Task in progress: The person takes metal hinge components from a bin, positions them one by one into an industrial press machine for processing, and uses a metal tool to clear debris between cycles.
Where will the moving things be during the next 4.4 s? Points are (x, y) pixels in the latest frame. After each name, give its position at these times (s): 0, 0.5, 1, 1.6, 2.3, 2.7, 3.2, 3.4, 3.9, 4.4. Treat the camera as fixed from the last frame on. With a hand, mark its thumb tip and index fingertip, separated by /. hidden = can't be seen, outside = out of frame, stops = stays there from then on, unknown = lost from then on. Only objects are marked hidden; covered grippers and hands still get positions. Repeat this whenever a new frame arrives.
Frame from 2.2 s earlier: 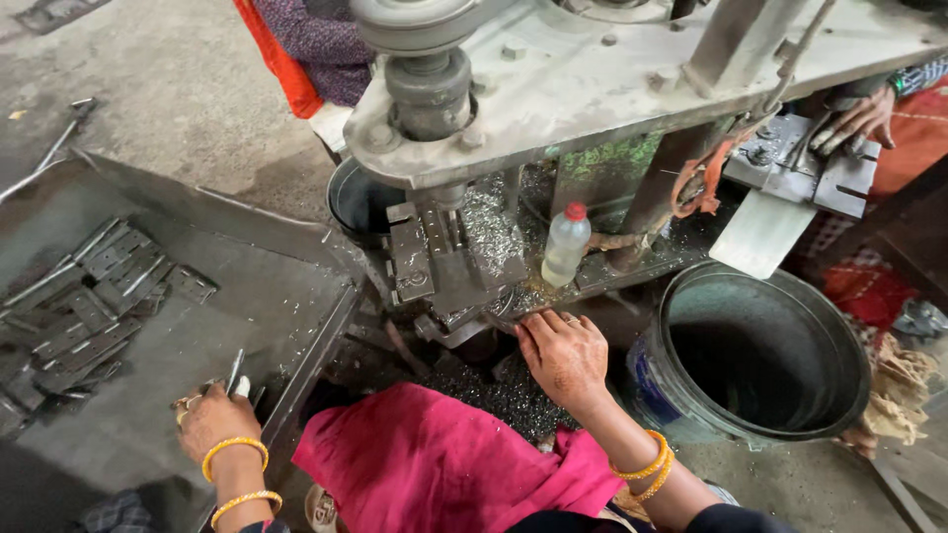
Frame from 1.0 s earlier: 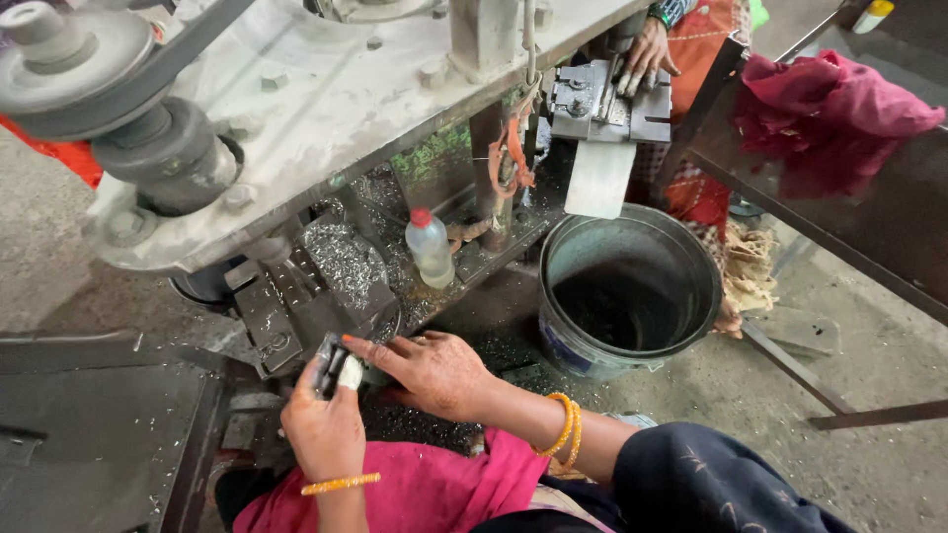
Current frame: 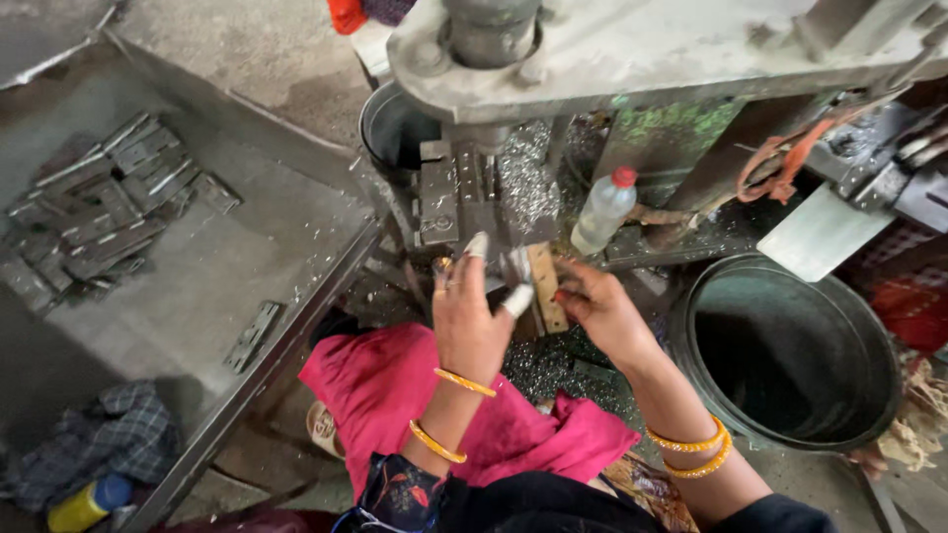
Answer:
steel hinge with holes: (539, 287) (465, 224) (462, 201) (460, 193) (461, 180) (460, 180) (467, 177) (473, 198) (461, 212) (465, 204)
bent metal press lever: hidden (525, 294) (529, 311) (530, 327) (528, 313) stops
left hand: (528, 298)/(490, 261) (490, 261)/(481, 233) (473, 235)/(457, 217) (471, 226)/(456, 204) (461, 208)/(459, 187) (473, 222)/(461, 198) (495, 210)/(489, 199) (493, 219)/(478, 213) (470, 239)/(461, 225) (471, 237)/(463, 222)
right hand: (556, 299)/(546, 262) (532, 304)/(545, 289) (541, 346)/(555, 317) (535, 354)/(556, 344) (538, 343)/(561, 328) (537, 340)/(559, 320) (527, 333)/(549, 304) (530, 333)/(552, 294) (530, 344)/(555, 311) (540, 337)/(567, 322)

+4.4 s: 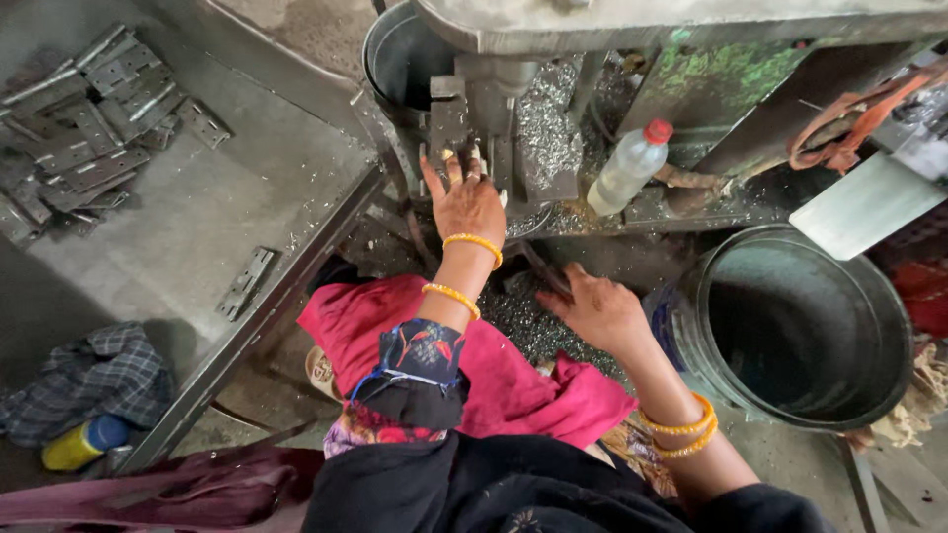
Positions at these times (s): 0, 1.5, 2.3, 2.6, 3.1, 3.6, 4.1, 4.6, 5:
steel hinge with holes: (480, 154) (468, 125) stops
steel hinge with holes: (246, 283) (246, 283) (221, 266) (226, 265) (315, 205) (469, 185) (455, 177) (457, 170) (461, 164)
bent metal press lever: (544, 269) (545, 299) (529, 266) (529, 261) (535, 269) (542, 275) (536, 273) (540, 298) (544, 290)
left hand: (485, 191)/(476, 173) (477, 156)/(472, 131) (238, 273)/(220, 258) (248, 269)/(231, 252) (327, 204)/(321, 179) (503, 222)/(496, 188) (487, 203)/(469, 175) (485, 198)/(466, 175) (482, 198)/(465, 181)
right hand: (551, 302)/(580, 287) (549, 326)/(569, 321) (549, 272)/(569, 267) (547, 272)/(565, 261) (539, 289)/(564, 266) (538, 302)/(561, 268) (541, 306)/(561, 260) (553, 330)/(570, 302) (554, 327)/(566, 293)

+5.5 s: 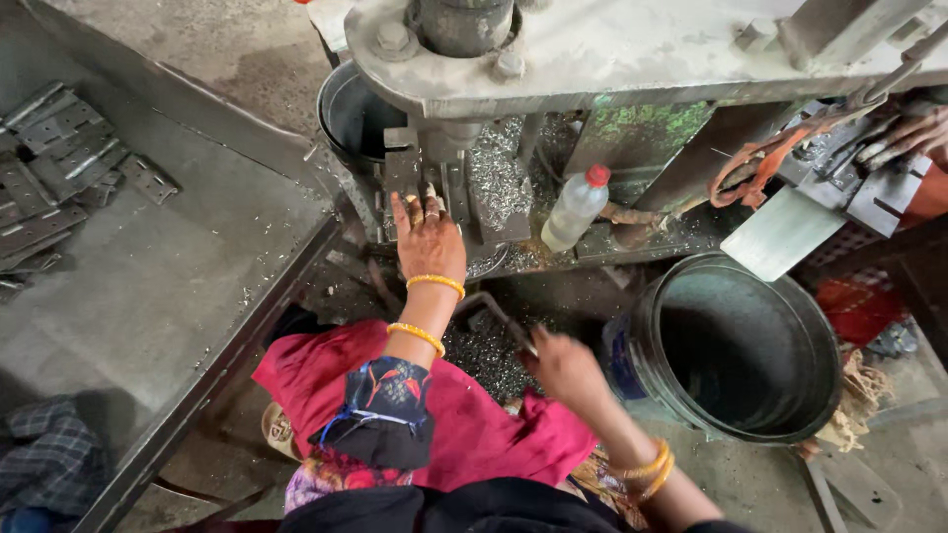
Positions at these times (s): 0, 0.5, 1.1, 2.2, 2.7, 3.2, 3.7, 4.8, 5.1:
steel hinge with holes: (434, 190) (437, 182) (434, 194) (440, 175) (436, 174) (430, 179) (431, 176) (459, 208) (453, 191)
bent metal press lever: (511, 326) (511, 315) (513, 320) (513, 322) (514, 321) (510, 330) (510, 335) (509, 301) (507, 297)
left hand: (449, 223)/(435, 205) (447, 222)/(438, 209) (444, 230)/(436, 213) (445, 216)/(444, 188) (438, 215)/(436, 193) (435, 214)/(431, 193) (436, 217)/(435, 188) (464, 232)/(458, 207) (475, 208)/(458, 199)
right hand: (519, 352)/(537, 328) (524, 346)/(540, 325) (522, 351)/(540, 328) (531, 350)/(549, 341) (528, 351)/(546, 341) (519, 355)/(537, 344) (523, 361)/(539, 352) (511, 333)/(537, 315) (512, 332)/(535, 308)

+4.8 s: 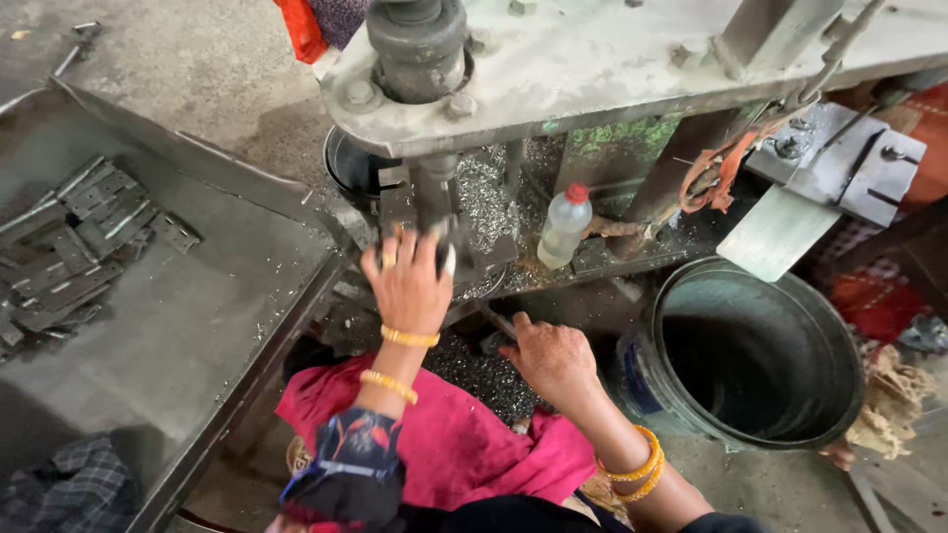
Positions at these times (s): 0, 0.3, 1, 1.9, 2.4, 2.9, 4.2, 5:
steel hinge with holes: (437, 237) (436, 220) (421, 224) (422, 214) (424, 201) (275, 277) (226, 321) (225, 310)
bent metal press lever: (498, 320) (496, 316) (504, 342) (505, 338) (510, 348) (508, 331) (488, 319) (490, 332)
left hand: (447, 258)/(439, 235) (459, 234)/(444, 227) (433, 248)/(421, 236) (430, 243)/(423, 228) (435, 231)/(425, 215) (297, 296)/(282, 269) (224, 330)/(205, 309) (227, 323)/(197, 299)
right hand: (502, 350)/(526, 331) (503, 350)/(524, 325) (515, 376)/(533, 354) (520, 366)/(540, 352) (520, 374)/(540, 361) (513, 352)/(526, 327) (508, 314)/(519, 304) (509, 331)/(520, 331)

